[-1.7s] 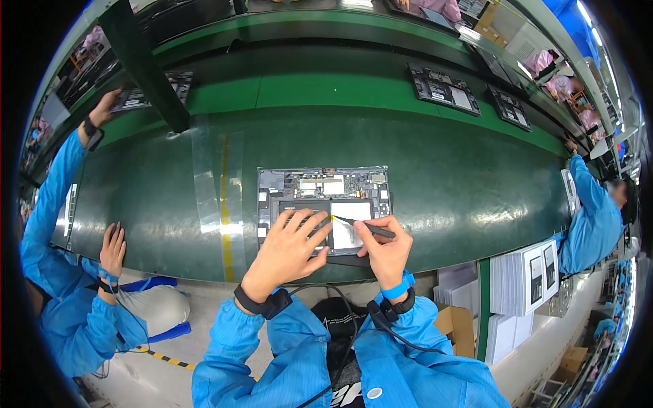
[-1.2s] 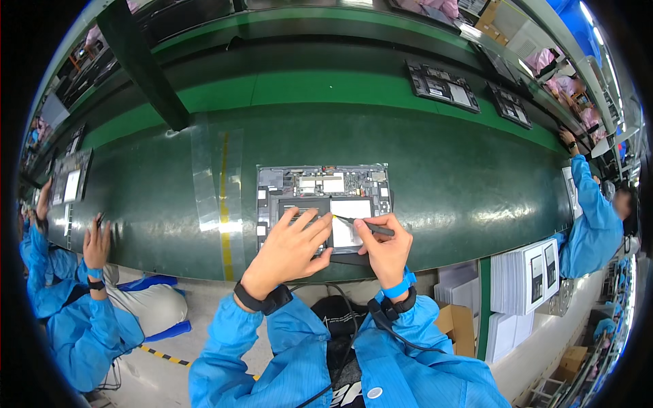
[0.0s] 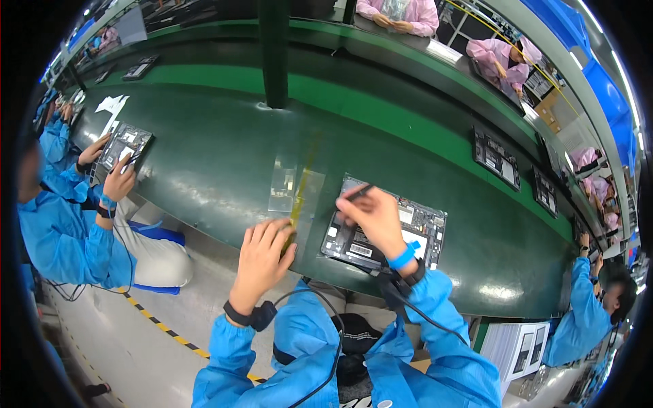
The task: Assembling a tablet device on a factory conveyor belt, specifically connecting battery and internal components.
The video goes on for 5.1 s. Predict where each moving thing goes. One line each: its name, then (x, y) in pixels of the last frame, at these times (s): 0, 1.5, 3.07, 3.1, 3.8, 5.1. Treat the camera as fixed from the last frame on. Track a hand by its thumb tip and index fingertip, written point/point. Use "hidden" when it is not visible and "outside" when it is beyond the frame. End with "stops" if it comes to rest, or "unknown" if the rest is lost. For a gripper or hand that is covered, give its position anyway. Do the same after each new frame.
black tweezers: (354, 197) (392, 186) (441, 213) stops
small yellow tape piece: hidden (355, 204) (414, 234) stops
left hand: (296, 248)/(299, 228) (302, 232)/(301, 208) (408, 252)/(419, 239) (408, 252)/(420, 239) (413, 263)/(417, 240) (412, 264)/(418, 241)
right hand: (345, 202)/(347, 197) (390, 188)/(391, 176) (438, 213)/(436, 208) stops

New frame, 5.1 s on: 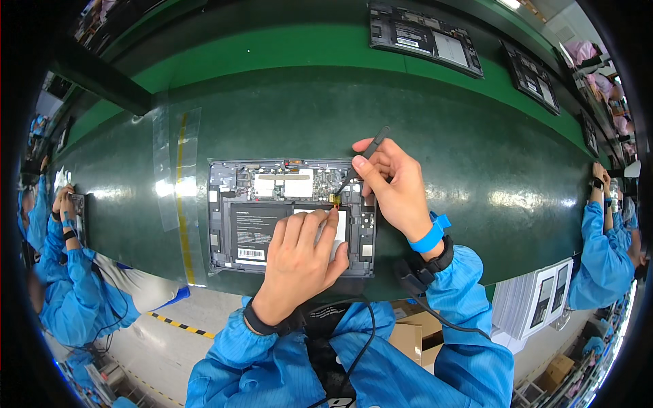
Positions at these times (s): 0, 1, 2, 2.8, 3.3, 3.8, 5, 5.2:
open tablet with exposed battery: (292, 216) (292, 216) (292, 216) (292, 216) (292, 216) (297, 218) (247, 51) (240, 43)
black tweezers: (363, 159) (363, 160) (379, 199) (405, 177) (486, 200) (398, 286) (337, 51) (394, 40)
left hand: (337, 245)/(335, 212) (339, 246)/(335, 212) (325, 241)/(336, 220) (327, 209)/(335, 191) (234, 186)/(224, 159) (224, 193)/(224, 174) (205, 46)/(204, 60) (200, 35)/(200, 47)
right hand: (354, 161)/(357, 151) (354, 161)/(358, 154) (371, 206)/(371, 192) (389, 178)/(392, 166) (499, 187)/(494, 202) (381, 281)/(374, 257) (314, 53)/(317, 56) (287, 41)/(289, 41)

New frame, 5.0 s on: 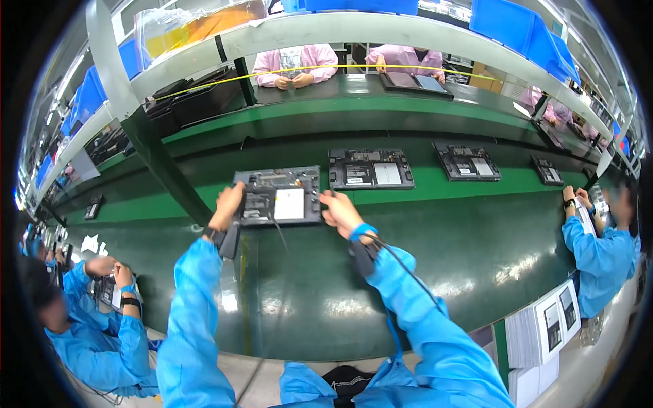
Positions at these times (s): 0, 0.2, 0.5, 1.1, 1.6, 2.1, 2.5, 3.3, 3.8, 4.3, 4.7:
open tablet with exposed battery: (278, 196) (268, 187) (259, 193) stops
open tablet with exposed battery: (370, 169) (370, 169) (365, 168) (360, 200) (334, 304) stops
black tweezers: (333, 195) (367, 179) (409, 160) (418, 202) (407, 233) (389, 278) (370, 299) (370, 301) (378, 297) (375, 295) (372, 294)
left hand: (242, 185)/(238, 195) (234, 174)/(231, 182) (294, 162)/(297, 165) (318, 199)/(320, 205) (290, 322)/(278, 299) (341, 333)/(339, 312) stops
right hand: (319, 197)/(321, 199) (299, 187)/(300, 187) (397, 160)/(396, 160) (405, 207)/(405, 200) (422, 297)/(411, 290) (369, 289)/(371, 281) (366, 305)/(360, 290) (367, 307)/(361, 295) (379, 301)/(374, 289) (375, 296)/(375, 293) (374, 293)/(372, 292)

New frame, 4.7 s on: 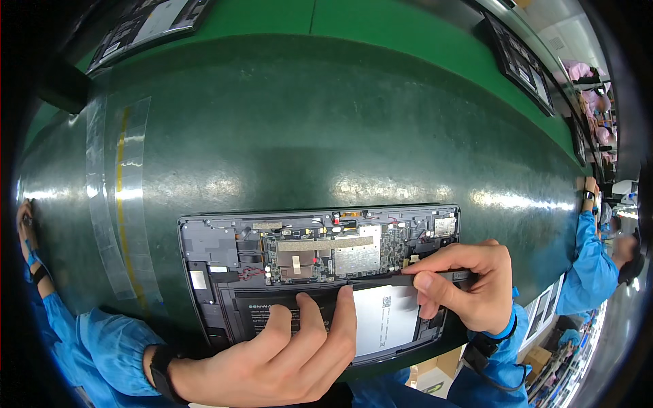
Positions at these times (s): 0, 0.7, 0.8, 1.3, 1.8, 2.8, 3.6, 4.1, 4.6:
black tweezers: (410, 279) (404, 276) (405, 277) (401, 277) (404, 278) (398, 277) (382, 275) (454, 338) (251, 396)
right hand: (417, 280)/(409, 272) (414, 274)/(404, 269) (415, 274)/(404, 272) (413, 272)/(403, 268) (414, 271)/(404, 270) (408, 287)/(405, 265) (395, 283)/(389, 263) (403, 355)/(414, 337) (244, 406)/(237, 393)

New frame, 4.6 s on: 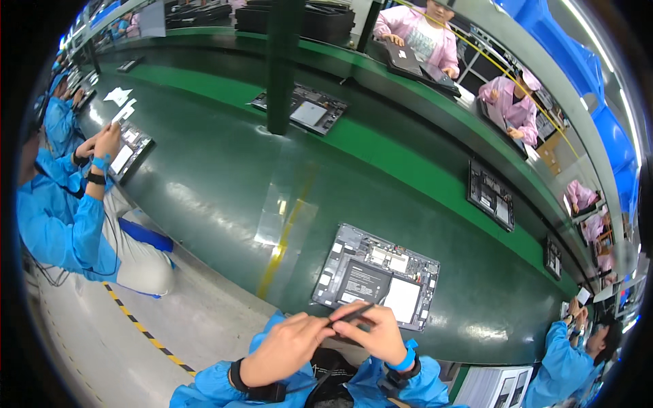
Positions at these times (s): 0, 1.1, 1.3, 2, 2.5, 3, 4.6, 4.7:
black tweezers: (349, 316) (315, 222) (317, 223) (426, 311) (410, 308) (407, 307) (314, 230) (315, 231)
small yellow tape piece: hidden hidden hidden (402, 293) (388, 287) (384, 288) hidden hidden
left hand: (329, 335)/(326, 322) (289, 280)/(286, 257) (289, 281)/(286, 257) (346, 302)/(368, 282) (360, 314)/(381, 298) (361, 315)/(381, 298) (276, 280)/(283, 260) (280, 282)/(285, 261)
right hand: (338, 324)/(337, 317) (309, 222)/(314, 218) (310, 220)/(315, 217) (429, 306)/(430, 307) (410, 303)/(413, 305) (406, 303)/(408, 305) (309, 230)/(312, 227) (307, 230)/(309, 229)

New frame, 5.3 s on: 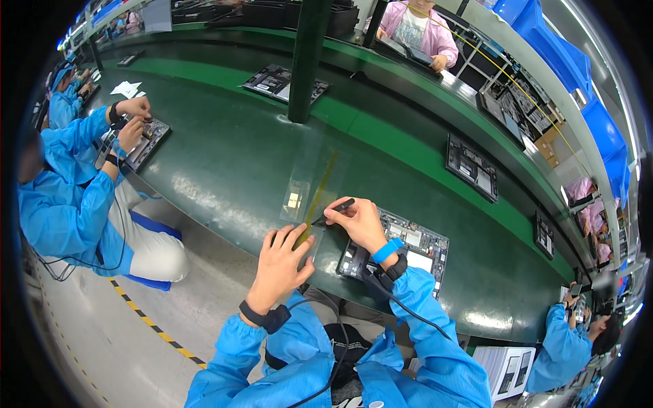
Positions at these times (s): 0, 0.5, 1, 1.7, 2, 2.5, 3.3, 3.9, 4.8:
black tweezers: (333, 212) (428, 221) (457, 241) (446, 243) (446, 244) (445, 244) (448, 264) stops
small yellow tape piece: hidden (395, 231) (439, 250) (427, 253) stops
left hand: (308, 259)/(310, 239) (303, 254)/(310, 231) (424, 263)/(432, 243) (413, 282)/(426, 262) stops
right hand: (327, 211)/(329, 209) (429, 221)/(430, 210) (463, 239)/(459, 235) (447, 239)/(445, 240) (446, 240)/(444, 240) (445, 240)/(444, 240) (446, 267)/(452, 265) stops

